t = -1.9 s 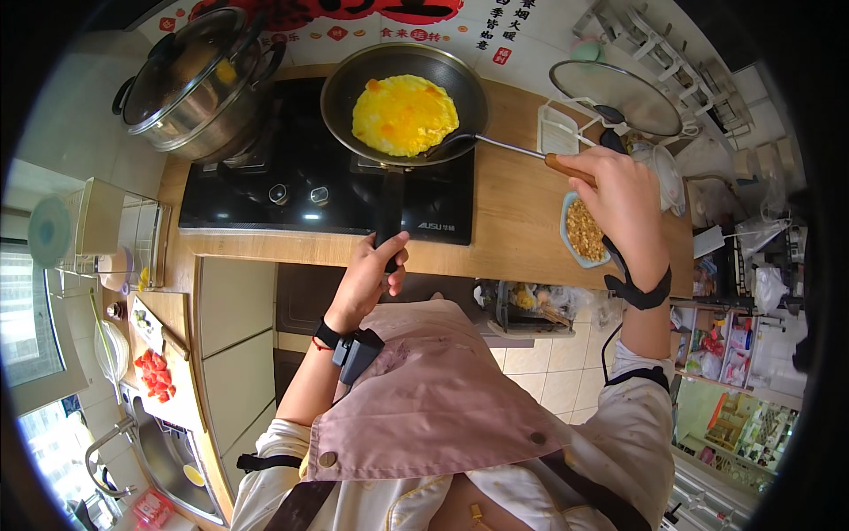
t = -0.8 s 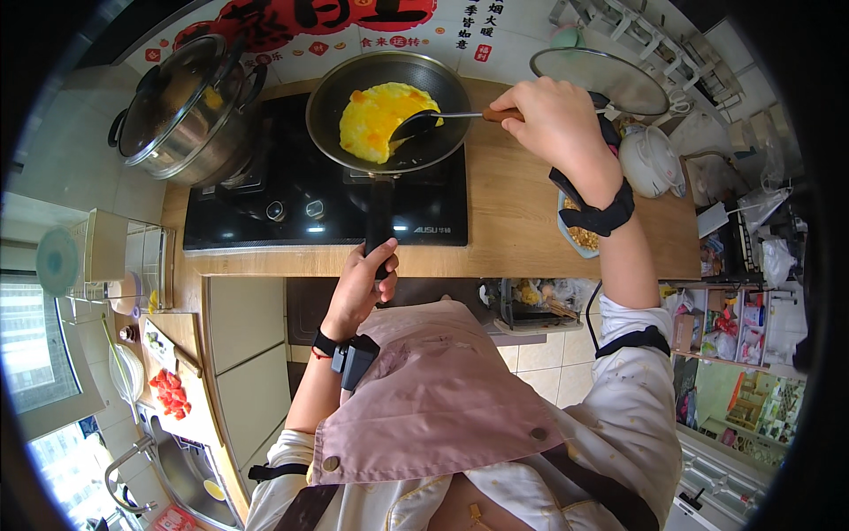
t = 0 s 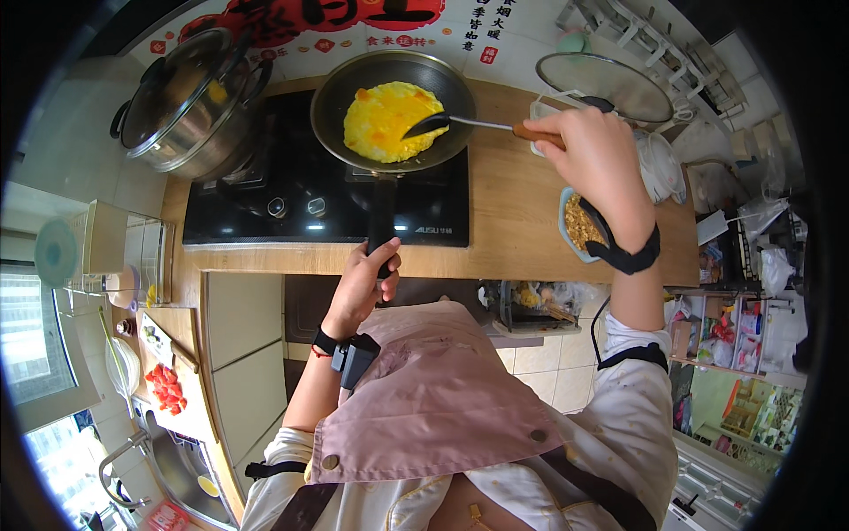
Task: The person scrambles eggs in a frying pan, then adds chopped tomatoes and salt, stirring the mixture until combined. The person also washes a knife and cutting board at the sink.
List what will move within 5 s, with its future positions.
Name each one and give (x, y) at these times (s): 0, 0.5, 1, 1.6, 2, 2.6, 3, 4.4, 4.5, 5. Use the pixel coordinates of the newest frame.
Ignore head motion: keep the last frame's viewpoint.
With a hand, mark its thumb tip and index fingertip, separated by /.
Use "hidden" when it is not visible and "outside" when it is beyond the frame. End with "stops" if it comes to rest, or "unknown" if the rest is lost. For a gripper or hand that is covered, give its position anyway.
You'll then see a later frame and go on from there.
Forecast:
spatula with wooden handle: (491, 126) (445, 172) (408, 170) (407, 144) (469, 173) (436, 131) (454, 155) (496, 122) (494, 126) (469, 136)
yellow cooked eggs: (391, 121) (390, 118) (391, 112) (395, 109) (390, 111) (386, 98) (385, 104) stops
left hand: (395, 238)/(388, 255) (400, 239)/(391, 256) (399, 241)/(391, 256) (399, 240)/(391, 257) (400, 237)/(392, 260) (399, 240)/(389, 260) (399, 240)/(391, 257) (405, 246)/(397, 239) (404, 244)/(398, 239) (412, 248)/(407, 242)
right hand: (543, 143)/(534, 122) (490, 207)/(478, 183) (432, 208)/(434, 201) (442, 176)/(434, 156) (526, 220)/(509, 193) (473, 169)/(462, 147) (508, 191)/(490, 169) (550, 108)/(543, 111) (546, 102)/(552, 121) (512, 145)/(520, 156)

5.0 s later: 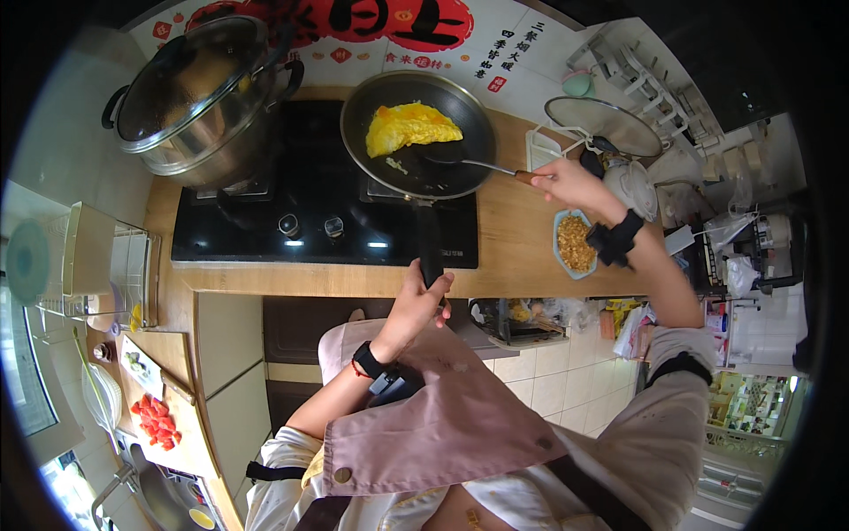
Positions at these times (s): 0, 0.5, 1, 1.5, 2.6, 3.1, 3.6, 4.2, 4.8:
spatula with wooden handle: (494, 167) (466, 158) (519, 142) (490, 137) (516, 133) (525, 117) (534, 145) (516, 150) (464, 166)
yellow cooked eggs: (411, 127) (402, 115) (450, 117) (414, 149) stops
left hand: (451, 273)/(439, 267) (441, 275)/(432, 268) (440, 271)/(430, 271) (442, 270)/(429, 268) (439, 271)/(428, 271) (439, 270)/(430, 269) (439, 270)/(429, 269) (437, 269)/(428, 268) (378, 269)/(367, 262)
right hand: (534, 180)/(537, 189) (499, 187)/(498, 175) (555, 171)/(551, 144) (550, 179)/(522, 151) (552, 161)/(542, 142) (574, 145)/(561, 129) (581, 172)/(567, 152) (556, 182)/(545, 160) (523, 209)/(499, 188)

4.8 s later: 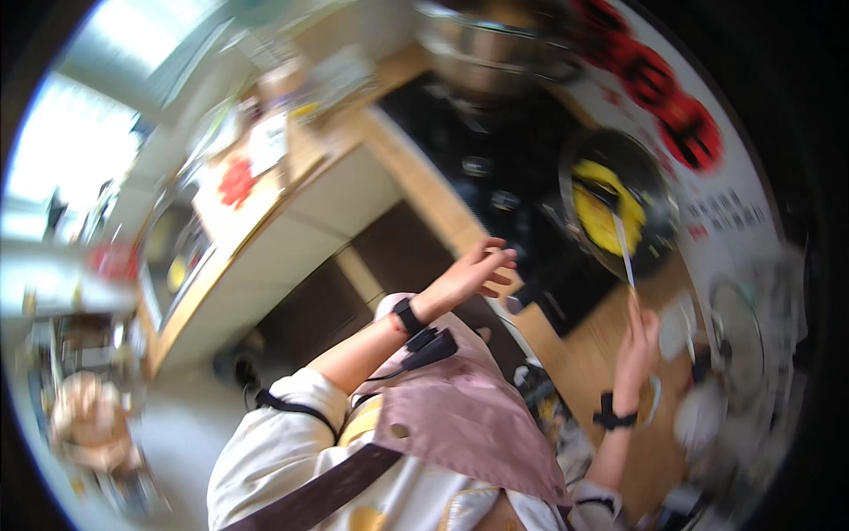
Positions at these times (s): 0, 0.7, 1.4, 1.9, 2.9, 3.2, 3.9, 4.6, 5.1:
spatula with wooden handle: (626, 259) (634, 266) (635, 280) (613, 278) (624, 272) (636, 288) (651, 277) (652, 274) (663, 259)
cleaver with wooden handle: (272, 149) (263, 152) (282, 140) (593, 174) (608, 181) (577, 167) (276, 164) (272, 143) (282, 136)
chopped scallion pieces: (269, 135) (264, 139) (290, 121) (596, 156) (624, 191) stops
left hand: (510, 251)/(503, 244) (306, 191)/(286, 189) (272, 220)/(262, 219) (489, 204)/(487, 181) (502, 202)/(497, 183) (463, 199)/(460, 181) (297, 221)/(292, 223) (281, 184)/(268, 187) (485, 257)/(491, 265)
right hand: (633, 332)/(633, 299) (629, 306)/(646, 300) (622, 346)/(627, 336) (604, 344)/(626, 323) (612, 337)/(629, 320) (616, 350)/(633, 335) (643, 338)/(654, 322) (638, 331)/(651, 320) (654, 310)/(665, 296)

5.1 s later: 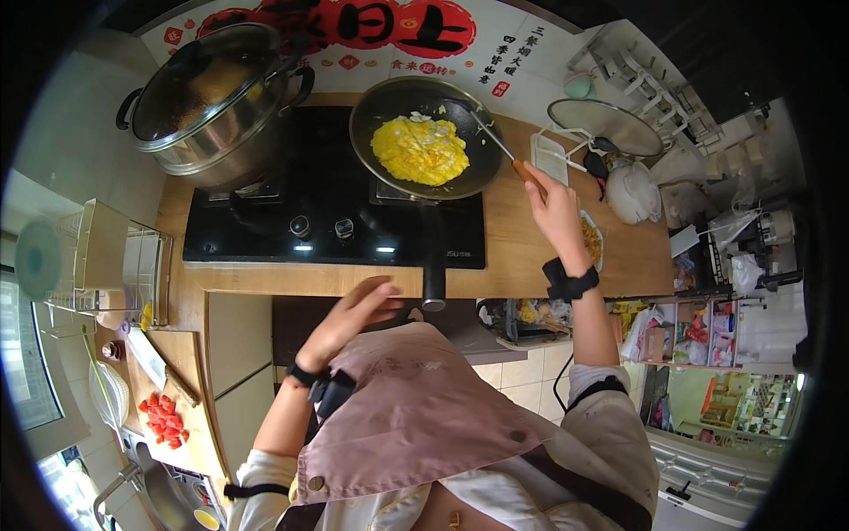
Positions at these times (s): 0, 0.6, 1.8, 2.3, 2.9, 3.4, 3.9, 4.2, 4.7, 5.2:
spatula with wooden handle: (499, 143) (482, 156) (521, 170) (491, 151) (480, 170) (454, 145) (477, 161) (481, 149) (479, 159) (504, 181)
left hand: (375, 287)/(385, 284) (440, 266)/(446, 265) (444, 265)/(447, 266) (443, 266)/(447, 267) (440, 268)/(445, 268) (436, 266)/(441, 267) stops
right hand: (529, 183)/(526, 165) (518, 188)/(513, 174) (563, 200)/(559, 183) (525, 181)/(522, 169) (531, 212)/(521, 191) (496, 177)/(487, 163) (509, 195)/(499, 179) (517, 180)/(509, 163) (523, 196)/(513, 179) (544, 212)/(535, 195)

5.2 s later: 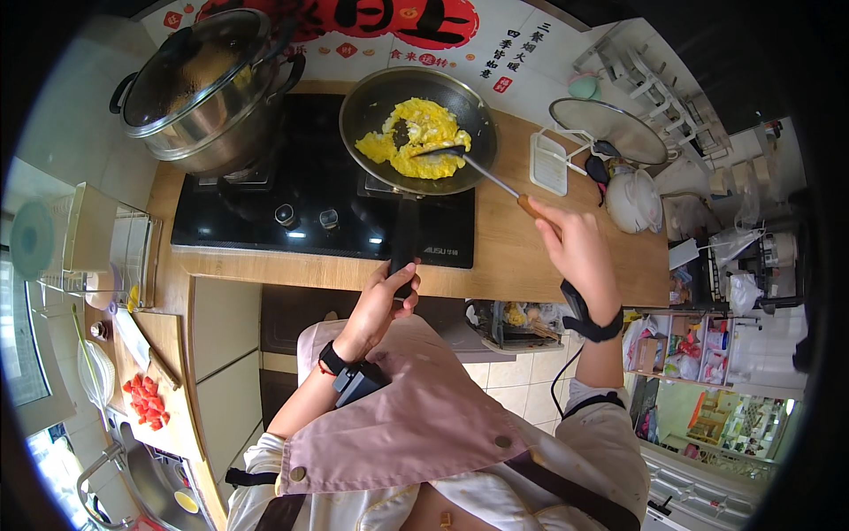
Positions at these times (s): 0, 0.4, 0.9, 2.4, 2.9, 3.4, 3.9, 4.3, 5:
spatula with wooden handle: (494, 179) (455, 159) (473, 170) (483, 129) (478, 134) (512, 177) (458, 140) (486, 154) (496, 147)
left hand: (412, 263)/(420, 263) (410, 263)/(418, 263) (410, 262)/(417, 263) (410, 261)/(417, 263) (409, 261)/(417, 262) (410, 261)/(419, 262) (409, 261)/(416, 262) (408, 261)/(415, 263) (392, 257)/(398, 259)
right hand: (533, 214)/(525, 196) (501, 202)/(492, 183) (515, 211)/(507, 192) (520, 166)/(518, 149) (511, 157)/(507, 146) (551, 201)/(545, 184) (496, 167)/(490, 154) (538, 184)/(532, 166) (565, 168)/(554, 148)

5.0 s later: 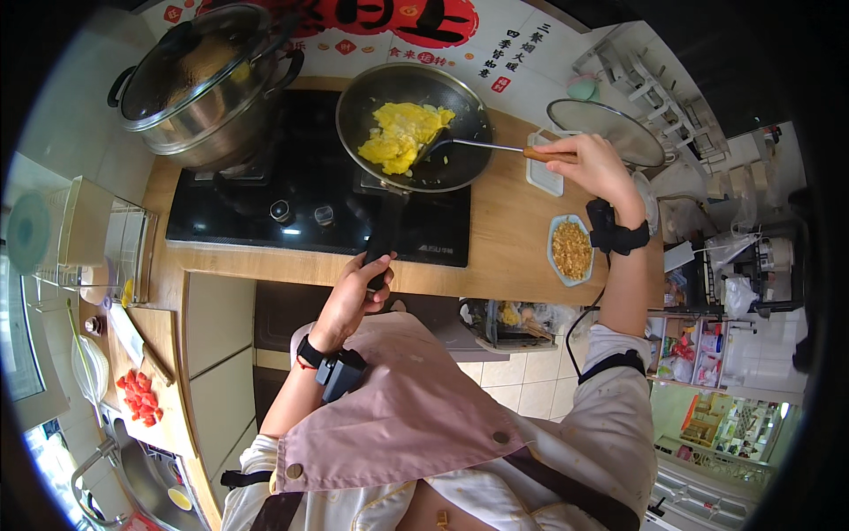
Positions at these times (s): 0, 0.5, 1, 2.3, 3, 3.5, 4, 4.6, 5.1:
spatula with wooden handle: (494, 146) (472, 116) (473, 159) (486, 104) (490, 112) (494, 130) (468, 145) (474, 180) (446, 155)
round stove knob: (324, 214) (324, 214) (324, 214) (336, 208) (338, 197) (337, 197) (324, 215) stops
left hand: (387, 255)/(393, 256) (383, 255)/(393, 256) (382, 255)/(392, 257) (338, 215)/(332, 211) (339, 208)/(342, 206) (343, 207)/(341, 207) (378, 242)/(406, 266) (384, 248)/(392, 259) (380, 248)/(394, 253)
right hand: (562, 168)/(551, 148) (513, 149)/(506, 135) (526, 188)/(521, 170) (530, 122)/(527, 104) (544, 146)/(547, 124) (547, 167)/(551, 145) (519, 184)/(524, 168) (519, 223)/(515, 204) (481, 185)/(472, 168)

